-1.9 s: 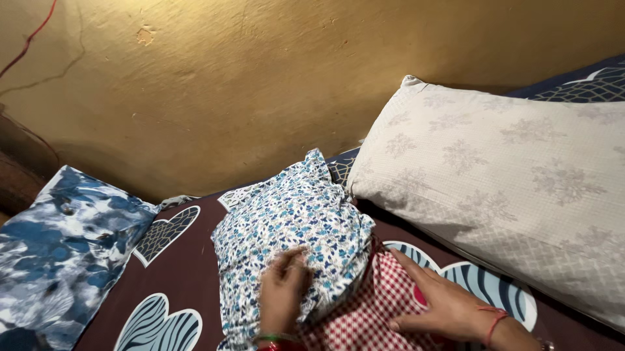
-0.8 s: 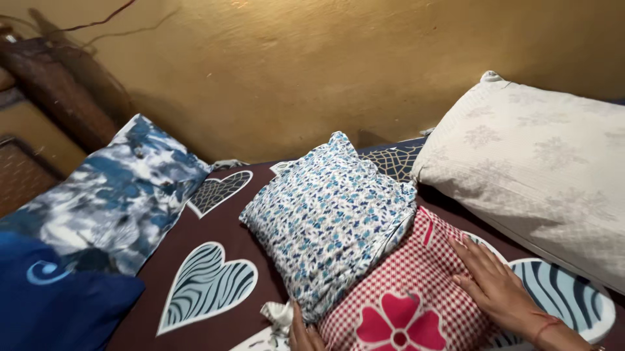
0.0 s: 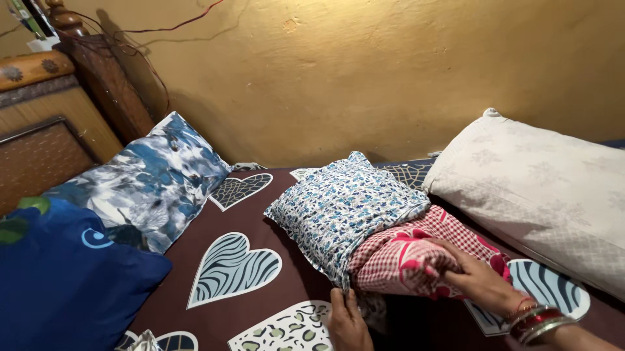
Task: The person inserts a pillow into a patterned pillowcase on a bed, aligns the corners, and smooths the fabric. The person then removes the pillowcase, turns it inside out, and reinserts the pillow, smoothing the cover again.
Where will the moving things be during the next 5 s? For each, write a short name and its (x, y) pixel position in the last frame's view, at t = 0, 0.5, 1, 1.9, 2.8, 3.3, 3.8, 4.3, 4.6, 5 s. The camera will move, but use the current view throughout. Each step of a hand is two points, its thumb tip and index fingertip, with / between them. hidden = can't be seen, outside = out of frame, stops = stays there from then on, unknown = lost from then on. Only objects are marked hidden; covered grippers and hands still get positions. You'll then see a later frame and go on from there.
blue and white patterned pillowcase: (346, 212) (341, 218) (349, 215) (366, 224) (370, 230) (364, 225) (369, 224) (361, 207) (370, 201) (366, 198)
red checked pillow with pink flowers: (422, 255) (428, 255) (431, 270) (454, 269) (453, 276) (459, 272) (472, 269) (457, 254) (457, 252) (443, 251)
left hand: (351, 297)/(348, 304) (368, 317)/(356, 313) (361, 308)/(341, 291) (399, 320)/(390, 315) (423, 304)/(416, 313) (424, 241)/(414, 231) (434, 279)/(429, 268) (431, 222)/(420, 211) (430, 238)/(424, 230) (417, 203)/(415, 193)
right hand: (434, 271)/(430, 245) (429, 278)/(412, 243) (447, 337)/(434, 299) (462, 343)/(435, 292) (462, 300)/(450, 256) (460, 296)/(450, 253) (493, 251)/(495, 237) (475, 255)/(474, 246) (471, 247)/(458, 248) (458, 262)/(455, 240)

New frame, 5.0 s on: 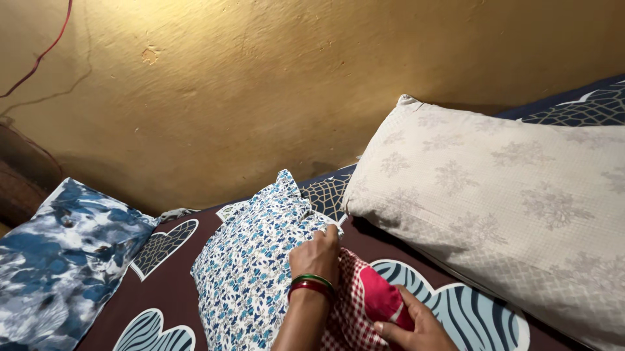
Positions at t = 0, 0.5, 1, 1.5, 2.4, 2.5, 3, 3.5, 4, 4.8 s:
blue and white patterned pillowcase: (261, 266) (261, 269) (270, 286) (266, 296) (260, 308) (258, 309) (265, 309) (270, 307) (271, 296) (277, 295)
red checked pillow with pink flowers: (361, 307) (365, 324) outside outside outside outside outside outside outside outside
left hand: (323, 254)/(321, 241) (337, 256)/(327, 255) (361, 274)/(347, 263) (369, 297)/(347, 268) (352, 305)/(344, 276) (358, 309)/(345, 278) (346, 295)/(348, 281) (366, 278)/(367, 262) (379, 275)/(370, 265) (387, 292)/(378, 286)
right hand: (376, 322)/(377, 285) (374, 329)/(377, 282) (388, 335)/(372, 278) (375, 310)/(376, 278) (365, 306)/(369, 275) (374, 317)/(379, 284) outside/(403, 308) outside/(399, 305) outside/(404, 312) outside/(404, 311)

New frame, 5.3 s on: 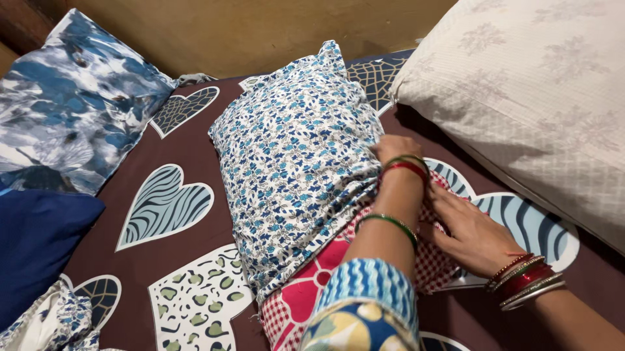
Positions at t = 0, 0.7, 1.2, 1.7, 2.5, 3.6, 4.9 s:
blue and white patterned pillowcase: (296, 161) (295, 162) (309, 164) (307, 162) (306, 156) (309, 154) (311, 158)
red checked pillow with pink flowers: (386, 255) (399, 252) (385, 267) (391, 255) (386, 254) (370, 270) (378, 277)
left hand: (416, 161)/(404, 157) (403, 164)/(398, 141) (436, 183)/(433, 175) (383, 156)/(384, 154) (380, 163)/(371, 156) (347, 184)/(329, 179) (341, 222)/(330, 206)
right hand: (437, 230)/(434, 191) (426, 226)/(431, 182) (445, 232)/(431, 188) (409, 225)/(417, 161) (412, 223)/(412, 176) (409, 227)/(384, 179) (406, 226)/(402, 210)

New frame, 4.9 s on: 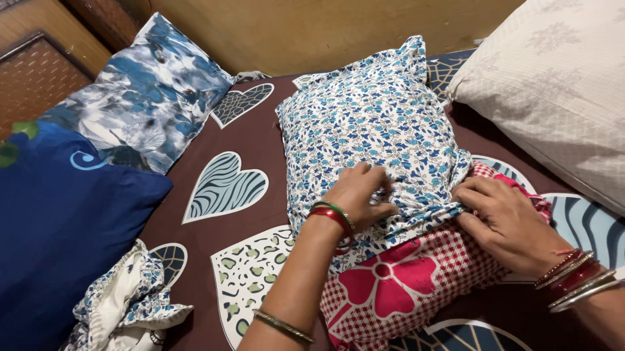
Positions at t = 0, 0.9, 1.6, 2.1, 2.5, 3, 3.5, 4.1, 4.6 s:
blue and white patterned pillowcase: (371, 146) (365, 143) (370, 148) (369, 148) (368, 149) (378, 157) (383, 169) (370, 149) (353, 145)
red checked pillow with pink flowers: (430, 265) (437, 258) (433, 268) (432, 267) (437, 267) (452, 264) (512, 193) stops
left hand: (398, 208)/(387, 193) (414, 215)/(401, 220) (396, 223)/(367, 234) (361, 224)/(355, 239) (380, 230)/(366, 254) (395, 149)/(359, 125) (413, 123)/(384, 100) (427, 118)/(409, 95) (388, 135)/(365, 121)
right hand: (464, 216)/(459, 202) (452, 213)/(444, 194) (451, 224)/(452, 207) (443, 236)/(440, 187) (443, 228)/(441, 183) (462, 232)/(467, 204) (485, 241)/(480, 226) (477, 209)/(466, 203) (332, 127)/(339, 87)

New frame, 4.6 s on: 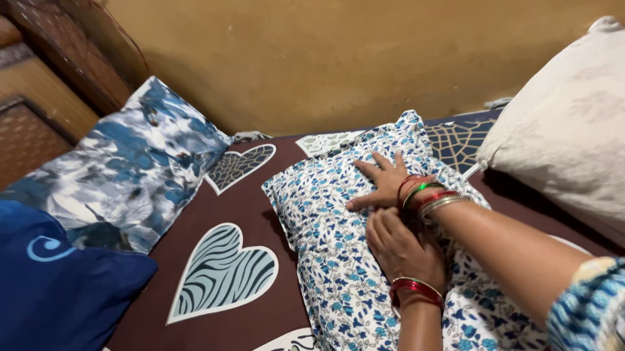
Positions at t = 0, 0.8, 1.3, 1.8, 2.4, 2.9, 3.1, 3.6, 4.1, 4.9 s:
blue and white patterned pillowcase: (376, 234) (372, 215) (380, 221) (388, 240) (394, 231) (408, 240) (409, 241) (426, 253) (420, 243) (386, 31)
red checked pillow with pink flowers: (581, 299) (581, 299) (581, 299) (581, 299) (566, 312) (551, 316) (557, 321) (583, 316) outside (444, 244)
left hand: (420, 227)/(392, 209) (368, 205)/(317, 199) (375, 263)/(322, 252) (409, 321)/(371, 285) (464, 315)/(454, 290) (487, 338)/(447, 295) (529, 295)/(519, 267) (614, 339)/(603, 318) outside/(556, 239) (324, 251)/(310, 226)
right hand: (349, 211)/(354, 163) (391, 190)/(418, 158) (440, 237)/(465, 201) (516, 326)/(530, 268) outside/(555, 298) (618, 309)/outside (620, 317)/(580, 287) (595, 322)/(574, 284) outside/(598, 299) outside

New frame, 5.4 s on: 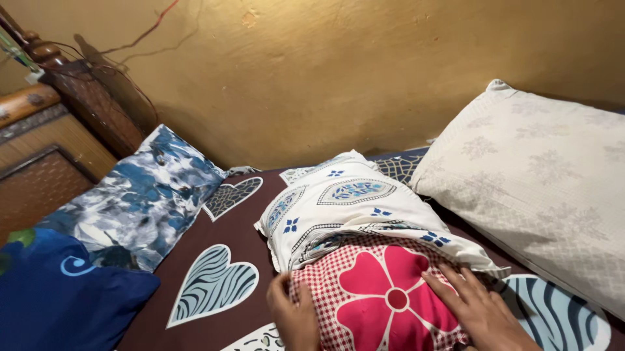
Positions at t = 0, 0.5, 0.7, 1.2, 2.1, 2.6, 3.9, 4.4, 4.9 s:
blue and white patterned pillowcase: (352, 210) (355, 215) (358, 213) (353, 218) (346, 231) (386, 258) (356, 274) (352, 259) (362, 262)
red checked pillow with pink flowers: (376, 292) (395, 297) (401, 299) (416, 303) (435, 333) outside outside hidden hidden
left hand: (304, 286)/(288, 278) (327, 292)/(317, 282) (322, 286)/(317, 276) (348, 281)/(324, 263) (372, 319)/(362, 292) (388, 344)/(390, 318) (358, 284)/(323, 267) (325, 277)/(291, 277) (318, 288)/(317, 304)
right hand: (460, 333)/(430, 273) (436, 332)/(427, 274) (459, 343)/(433, 272) (477, 322)/(451, 277) (479, 266)/(475, 251) (492, 298)/(486, 296) (378, 245)/(400, 216) (366, 290)/(390, 233) (367, 272)/(388, 229)

